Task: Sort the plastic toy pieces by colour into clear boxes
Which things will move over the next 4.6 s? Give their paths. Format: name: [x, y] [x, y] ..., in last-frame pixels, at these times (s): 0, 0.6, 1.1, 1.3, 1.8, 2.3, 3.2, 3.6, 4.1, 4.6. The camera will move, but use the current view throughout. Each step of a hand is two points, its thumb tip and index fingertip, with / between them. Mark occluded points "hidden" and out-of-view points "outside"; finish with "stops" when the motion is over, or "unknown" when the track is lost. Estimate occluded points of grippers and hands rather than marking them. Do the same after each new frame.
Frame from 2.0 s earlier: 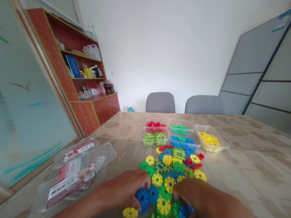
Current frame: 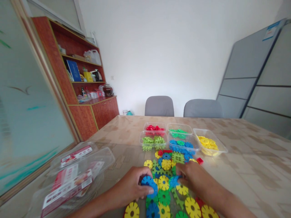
bunch of blue toy discs: [148, 185] [154, 168] [175, 142] [175, 144] hidden hidden hidden hidden hidden hidden
bunch of blue toy discs: [175, 182] [191, 144] [185, 148] hidden hidden hidden hidden hidden hidden hidden
green toy disc: [181, 144] [181, 144] [181, 144] [181, 142] [181, 140] [183, 125] hidden hidden hidden hidden
bunch of yellow toy discs: hidden hidden hidden hidden hidden hidden [184, 203] [184, 203] [184, 203] [174, 200]
left hand: [152, 193]/[150, 186] [156, 173]/[156, 169] [176, 134]/[174, 132] [172, 140]/[172, 136] [174, 156]/[177, 153] [177, 160]/[181, 157] [157, 194]/[163, 182] [149, 200]/[153, 190] [151, 210]/[156, 200] outside/[142, 209]
right hand: [184, 180]/[181, 180] [195, 144]/[197, 145] [178, 141]/[177, 138] [179, 142]/[179, 139] [180, 142]/[180, 139] [183, 126]/[183, 123] [188, 181]/[180, 181] [190, 188]/[191, 195] [185, 185]/[182, 189] [179, 208]/[169, 197]

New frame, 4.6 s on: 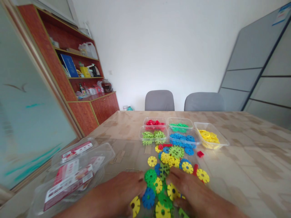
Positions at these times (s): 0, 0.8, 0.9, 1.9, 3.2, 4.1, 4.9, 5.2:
bunch of yellow toy discs: [135, 206] [154, 206] [155, 203] [164, 208] [166, 211] [174, 198] hidden hidden
bunch of yellow toy discs: [174, 192] [188, 199] [187, 200] [187, 206] [216, 208] [181, 192] [208, 136] [208, 136]
left hand: outside/[142, 202] [157, 217]/[160, 211] [159, 213]/[162, 209] outside/[171, 207] outside/[172, 216] [169, 207]/[168, 195] [161, 184]/[164, 184] [145, 166]/[150, 162]
right hand: [179, 199]/[169, 190] [204, 214]/[184, 203] [206, 210]/[187, 203] outside/[174, 203] [231, 215]/[208, 209] [187, 210]/[179, 195] [212, 128]/[214, 129] [210, 137]/[206, 137]

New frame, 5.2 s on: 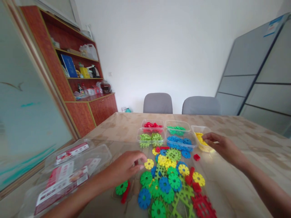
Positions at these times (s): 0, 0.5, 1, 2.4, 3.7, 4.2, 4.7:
bunch of green toy discs: [121, 188] [123, 186] [124, 184] [138, 172] [144, 179] [152, 182] [152, 187]
bunch of green toy discs: [174, 180] hidden hidden [165, 189] [160, 190] [162, 180] [164, 182]
left hand: [142, 168]/[147, 165] [142, 202]/[147, 184] [125, 201]/[132, 182] [139, 178]/[136, 173] [142, 192]/[145, 174] [155, 195]/[150, 179] [157, 205]/[152, 184]
right hand: [206, 140]/[203, 140] [170, 190]/[164, 183] [168, 194]/[164, 195] [169, 195]/[161, 186] [164, 192]/[165, 193] [163, 187]/[159, 179] [161, 192]/[159, 189]

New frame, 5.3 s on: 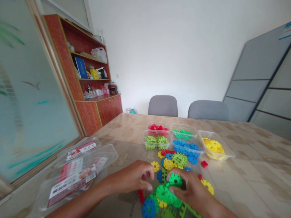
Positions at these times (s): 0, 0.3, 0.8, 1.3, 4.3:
bunch of green toy discs: [162, 193] [162, 193] [166, 187] hidden hidden
bunch of green toy discs: [175, 181] [172, 187] [175, 184] [196, 131] [184, 133]
left hand: [151, 189]/[152, 181] [151, 198]/[151, 192] [152, 194]/[153, 189] [151, 195]/[154, 190] outside/[159, 213]
right hand: [174, 189]/[169, 185] [172, 196]/[165, 191] [174, 191]/[168, 184] [191, 129]/[193, 129] outside/[192, 214]

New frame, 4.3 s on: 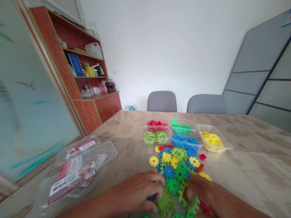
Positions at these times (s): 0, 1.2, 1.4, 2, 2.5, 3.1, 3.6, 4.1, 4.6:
lime green square toy piece: [165, 202] [154, 134] [154, 135] [154, 135] [154, 135] hidden hidden hidden hidden
lime green square toy frame: [189, 199] [169, 134] [164, 128] [160, 134] stops
left hand: [160, 214]/[158, 205] [152, 132]/[151, 132] [148, 134]/[150, 134] [149, 138]/[152, 138] [149, 138]/[151, 140] [151, 139]/[155, 140] [157, 188]/[167, 168] [166, 172]/[168, 159] [161, 171]/[165, 165]
right hand: [195, 210]/[190, 205] [174, 140]/[174, 141] [166, 134]/[166, 132] [162, 137]/[162, 135] [159, 133]/[159, 129] [179, 146]/[176, 148] [192, 180]/[182, 174] [181, 172]/[174, 166] [190, 169]/[184, 172]

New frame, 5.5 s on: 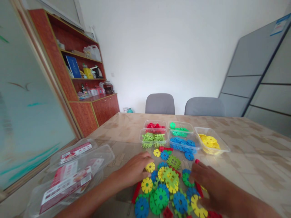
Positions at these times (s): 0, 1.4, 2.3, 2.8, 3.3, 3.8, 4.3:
bunch of yellow toy discs: [150, 167] [146, 186] [154, 176] [157, 176] [157, 176] [163, 174] [189, 143]
bunch of yellow toy discs: [199, 205] [174, 183] [181, 177] [175, 183] [174, 182] [169, 175] [191, 143]
left hand: [149, 176]/[156, 166] [147, 201]/[153, 179] [152, 178]/[155, 176] [154, 177]/[157, 175] [154, 177]/[157, 176] [164, 181]/[159, 173] [162, 173]/[161, 172]
right hand: [202, 203]/[189, 188] [177, 184]/[177, 189] [185, 177]/[181, 180] [181, 183]/[177, 177] [181, 184]/[175, 176] [171, 178]/[171, 171] [193, 145]/[192, 141]

